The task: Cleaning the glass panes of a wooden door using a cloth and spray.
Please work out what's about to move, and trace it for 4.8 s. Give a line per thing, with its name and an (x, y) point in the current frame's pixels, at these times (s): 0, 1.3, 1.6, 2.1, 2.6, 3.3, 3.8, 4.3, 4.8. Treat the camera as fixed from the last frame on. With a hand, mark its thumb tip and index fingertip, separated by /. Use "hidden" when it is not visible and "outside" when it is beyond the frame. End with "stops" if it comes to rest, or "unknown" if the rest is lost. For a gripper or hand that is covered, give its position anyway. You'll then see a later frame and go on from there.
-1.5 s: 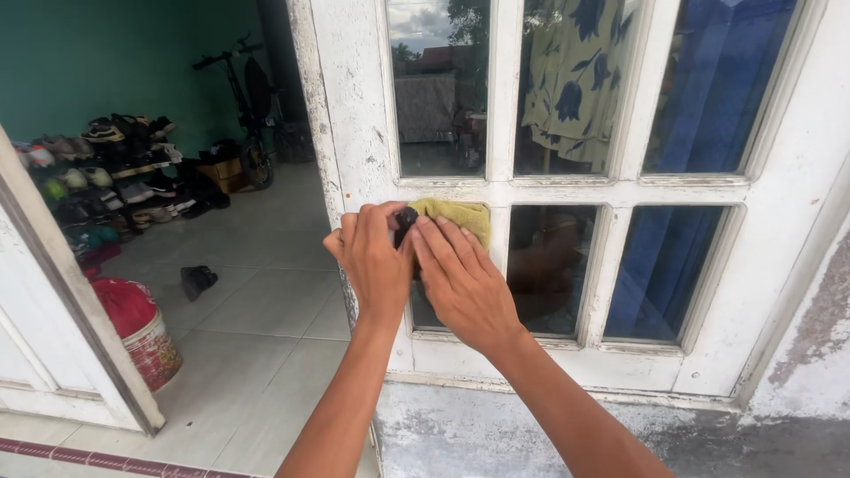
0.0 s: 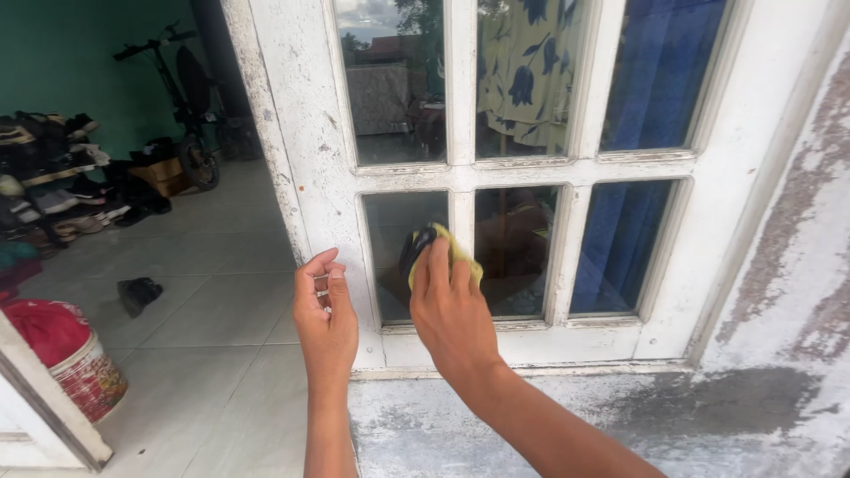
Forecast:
yellow cloth with black trim: (436, 254) (405, 215) (417, 298) (420, 300) (431, 229) (423, 231) (427, 258) (436, 298) (405, 224)
left hand: (338, 271)/(339, 254) (333, 274)/(355, 272) (355, 280)/(362, 275) (379, 274)/(394, 286) (442, 236)/(404, 207) (424, 249)/(398, 195) (441, 283)/(429, 229) (467, 338)/(450, 281) (413, 256)/(406, 192)
right hand: (452, 294)/(440, 243) (415, 236)/(395, 206) (433, 313)/(424, 294) (454, 373)/(459, 304) (589, 315)/(591, 274) (579, 307)/(575, 286) (565, 309)/(561, 289) stops

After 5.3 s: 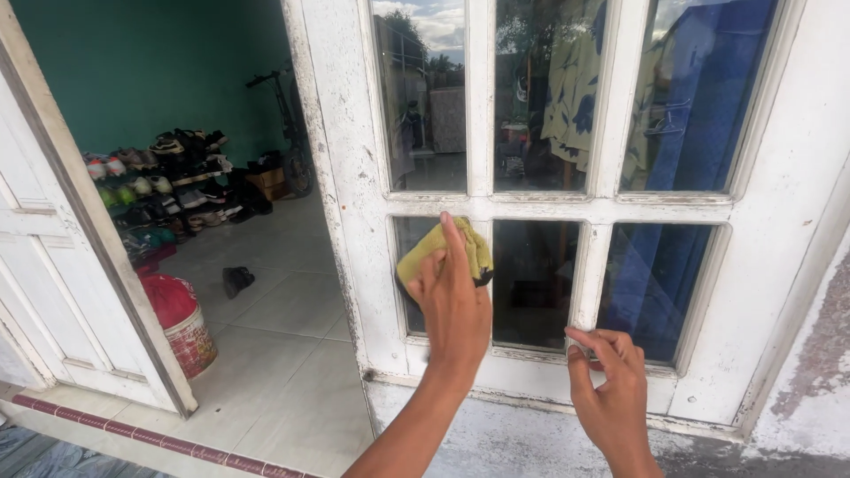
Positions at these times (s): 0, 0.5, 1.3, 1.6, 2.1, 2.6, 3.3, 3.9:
yellow cloth with black trim: (445, 256) (404, 243) (395, 356) (446, 364) (430, 310) (435, 261) (492, 418) (406, 277)
left hand: (468, 285)/(430, 219) (411, 276)/(363, 222) (411, 363)/(402, 309) (468, 396)/(461, 334) (456, 346)/(442, 289) (466, 297)/(438, 239) (471, 378)/(492, 325) (396, 293)/(391, 271)
right hand: (572, 354)/(567, 334) (573, 357)/(566, 337) (578, 365)/(569, 348) (572, 362)/(564, 347) (562, 361)/(554, 344) (554, 361)/(545, 344) (543, 397)/(541, 347) (439, 280)/(411, 259)

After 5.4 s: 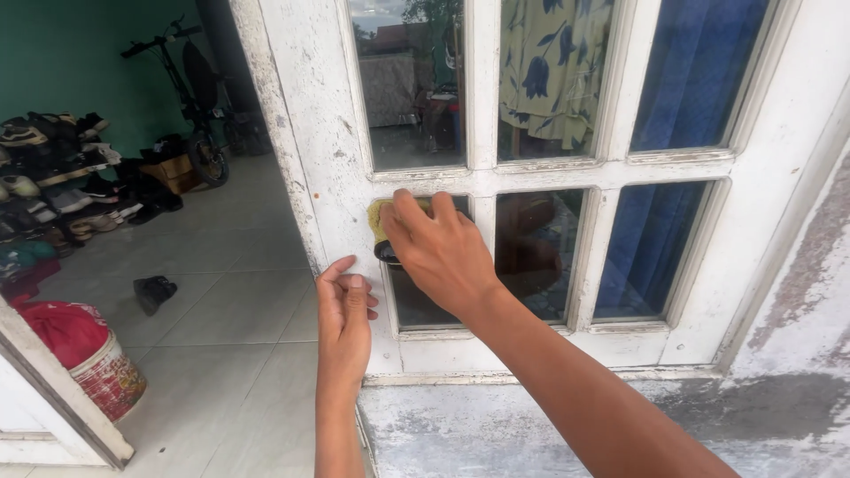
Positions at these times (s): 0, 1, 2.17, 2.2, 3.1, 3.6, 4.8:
yellow cloth with black trim: (394, 226) (420, 318) (469, 368) (471, 365) (485, 329) (465, 247) (423, 302)
left hand: (357, 277)/(357, 259) (346, 280)/(349, 262) (464, 320)/(458, 317) (468, 318)/(464, 321) (486, 323)/(478, 310) (463, 226)/(457, 210) (422, 293)/(413, 280)
right hand: (411, 232)/(394, 204) (422, 340)/(405, 316) (487, 350)/(484, 318) (494, 352)/(492, 316) (670, 318)/(653, 306) (653, 318)/(638, 308) (633, 332)/(618, 318)

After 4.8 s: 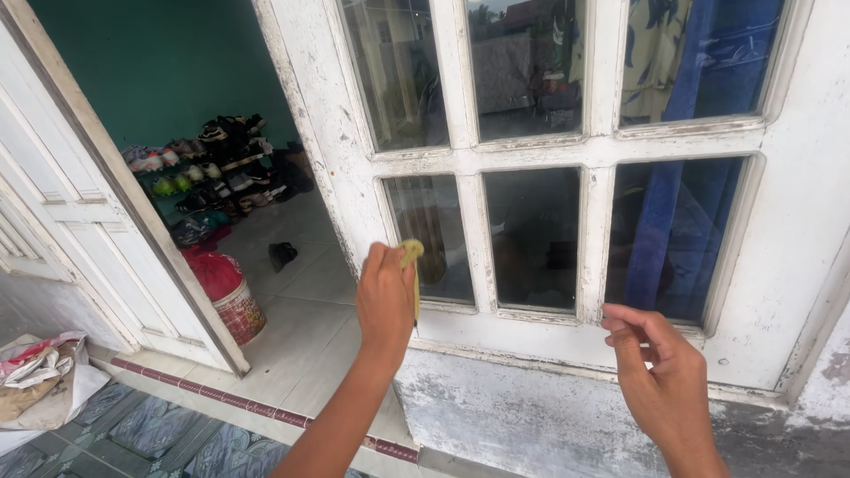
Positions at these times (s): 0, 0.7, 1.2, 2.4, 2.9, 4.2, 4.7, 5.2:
yellow cloth with black trim: (410, 272) (449, 281) (465, 295) (441, 282) (437, 220) (479, 346) (412, 219) (425, 295)
left hand: (409, 264)/(403, 252) (440, 256)/(430, 249) (464, 282)/(457, 268) (439, 270)/(432, 261) (418, 193)/(410, 187) (451, 301)/(460, 285) (405, 228)/(402, 196) (418, 313)/(419, 283)
right hand: (617, 327)/(606, 311) (601, 329)/(592, 311) (593, 331)/(582, 314) (572, 335)/(560, 318) (572, 335)/(562, 314) (509, 355)/(519, 323) (423, 225)/(413, 196) (453, 307)/(434, 287)

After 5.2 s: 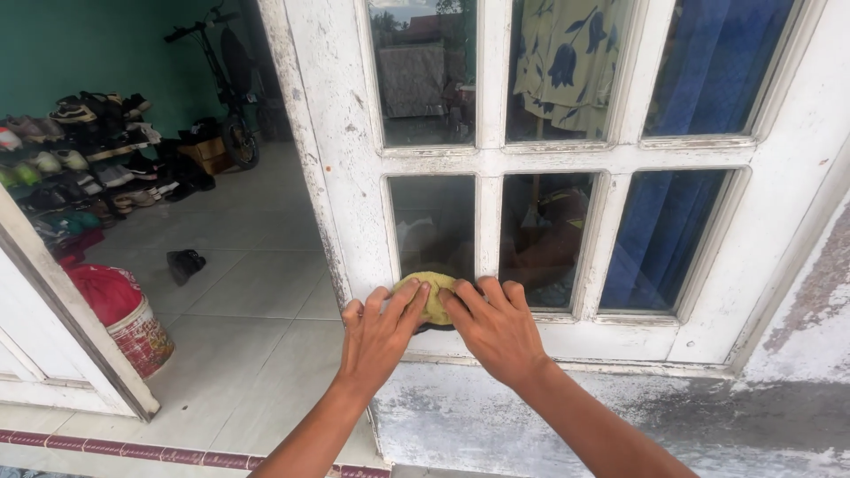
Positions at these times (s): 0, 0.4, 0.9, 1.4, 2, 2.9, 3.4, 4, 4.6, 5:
yellow cloth with black trim: (432, 299) (431, 200) (438, 330) (496, 354) (621, 327) (764, 353) outside outside outside (774, 468)
left hand: (420, 319)/(423, 287) (409, 210)/(415, 183) (421, 330)/(436, 311) (490, 341)/(462, 290) (603, 301)/(603, 296) (730, 340)/(713, 334) outside outside (819, 460)/(797, 421) (730, 418)/(729, 405)
right hand: (465, 310)/(446, 289) (462, 206)/(447, 179) (466, 341)/(460, 331) (529, 359)/(522, 337) (670, 316)/(659, 289) (849, 331)/outside outside outside outside (835, 449)/(827, 432)

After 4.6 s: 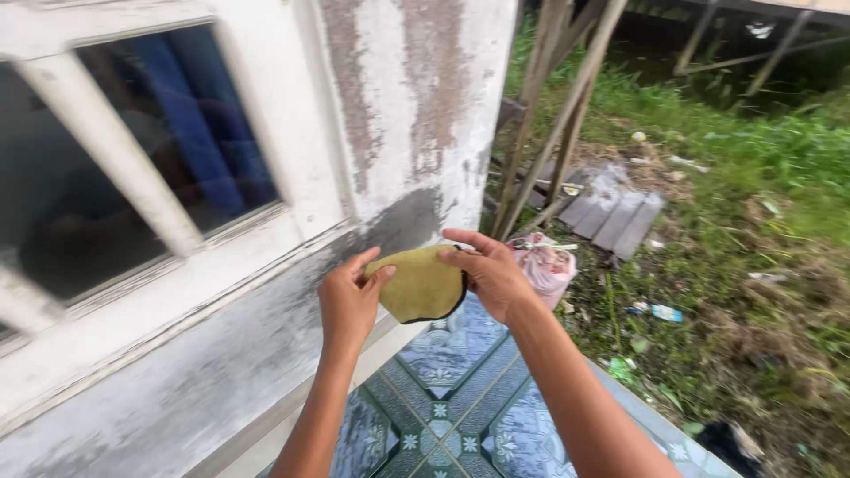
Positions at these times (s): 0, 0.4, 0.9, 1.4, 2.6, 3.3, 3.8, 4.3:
yellow cloth with black trim: (420, 281) (366, 299) (160, 393) outside outside outside outside outside
left hand: (392, 270)/(376, 249) (319, 286)/(322, 272) (103, 358)/(127, 352) outside outside outside outside outside
right hand: (444, 254)/(442, 235) (389, 259)/(388, 247) (205, 378)/(211, 342) outside outside outside outside outside

